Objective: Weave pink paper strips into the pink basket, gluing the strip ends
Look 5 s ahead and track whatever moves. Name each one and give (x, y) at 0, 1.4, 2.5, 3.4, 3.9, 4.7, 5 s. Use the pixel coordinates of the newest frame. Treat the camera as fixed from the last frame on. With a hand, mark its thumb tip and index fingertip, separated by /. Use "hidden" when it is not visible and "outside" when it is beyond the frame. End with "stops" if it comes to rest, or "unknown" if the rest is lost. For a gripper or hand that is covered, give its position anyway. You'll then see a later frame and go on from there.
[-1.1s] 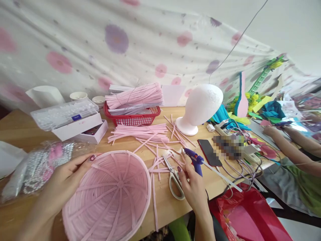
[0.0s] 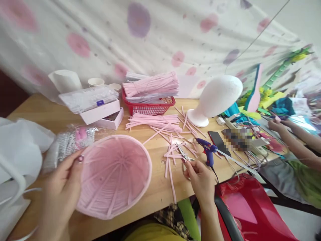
pink woven basket: (113, 176) (144, 165) stops
right hand: (185, 160)/(185, 170) (193, 157)/(191, 181) (204, 155)/(165, 168) (201, 161)/(149, 179) (199, 155)/(149, 177) (148, 196)/(157, 194) (150, 207)/(161, 204)

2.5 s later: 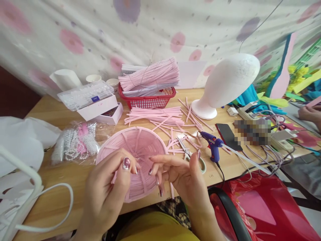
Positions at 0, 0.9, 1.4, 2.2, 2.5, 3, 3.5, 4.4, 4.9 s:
left hand: (124, 158)/(130, 179) (122, 168)/(134, 167) (112, 154)/(117, 157) (136, 180)/(130, 167) (140, 193)/(134, 181) (144, 208)/(129, 203) (144, 201)/(130, 199) (144, 215)/(127, 208) (135, 206)/(130, 192)
right hand: (196, 149)/(151, 162) (190, 156)/(131, 174) (187, 150)/(130, 172) (125, 192)/(136, 190) (126, 203)/(137, 201) (125, 218)/(137, 220) (125, 209)/(138, 204) (125, 231)/(137, 225) (130, 224)/(139, 214)

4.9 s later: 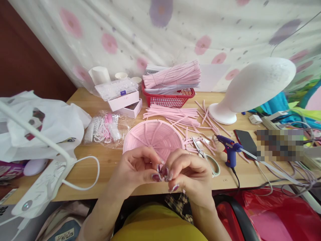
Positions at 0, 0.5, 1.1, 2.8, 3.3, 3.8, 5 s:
left hand: (163, 177)/(157, 168) (151, 154)/(157, 155) (141, 147)/(149, 148) (115, 148)/(121, 156) (123, 161)/(138, 190) (128, 166)/(145, 188) unknown
right hand: (160, 189)/(169, 182) (175, 176)/(159, 159) (184, 153)/(154, 151) (184, 155)/(190, 175) (215, 197)/(197, 200) (220, 211)/(201, 208) (167, 195)/(163, 189)

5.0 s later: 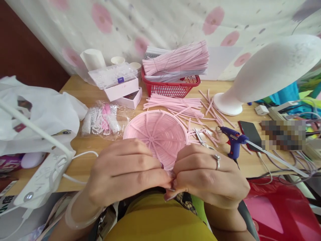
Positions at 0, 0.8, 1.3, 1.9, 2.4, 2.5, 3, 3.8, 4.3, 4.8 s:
right hand: (174, 194)/(169, 186) (189, 197)/(185, 199) (189, 152)/(174, 150) (191, 160)/(167, 138) (188, 145)/(167, 137) (185, 146)/(164, 139) (182, 146)/(164, 139) (178, 141)/(168, 136) (178, 143)/(167, 137) (180, 146)/(170, 141)

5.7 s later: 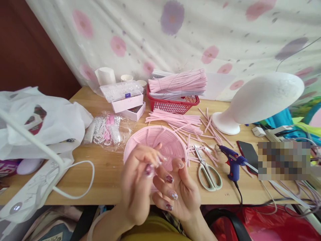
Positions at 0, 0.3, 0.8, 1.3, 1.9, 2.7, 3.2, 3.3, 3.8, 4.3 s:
left hand: (150, 160)/(156, 171) (100, 151)/(112, 166) (181, 186)/(175, 186) (180, 182)/(173, 189) (169, 184)/(169, 184) (168, 179)/(167, 183) (166, 179)/(171, 184) (163, 179)/(172, 184) stops
right hand: (184, 160)/(180, 168) (187, 176)/(185, 182) (180, 180)/(176, 187) (181, 178)/(178, 190) (175, 192)/(180, 193) (173, 191)/(182, 188) (171, 189)/(181, 189) (171, 189)/(180, 191) (177, 189)/(179, 190) (179, 182)/(177, 184)

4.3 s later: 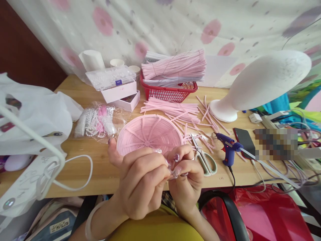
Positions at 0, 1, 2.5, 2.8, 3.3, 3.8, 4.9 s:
left hand: (156, 169)/(167, 173) (164, 177)/(166, 179) (163, 176)/(174, 184) (161, 177)/(173, 181) (162, 175)/(172, 182) (160, 181)/(175, 185) unknown
right hand: (174, 171)/(173, 173) (180, 187)/(177, 164) (189, 175)/(178, 187) (186, 172)/(178, 185) (183, 177)/(182, 180) (184, 176)/(180, 182) (184, 188)/(186, 190)

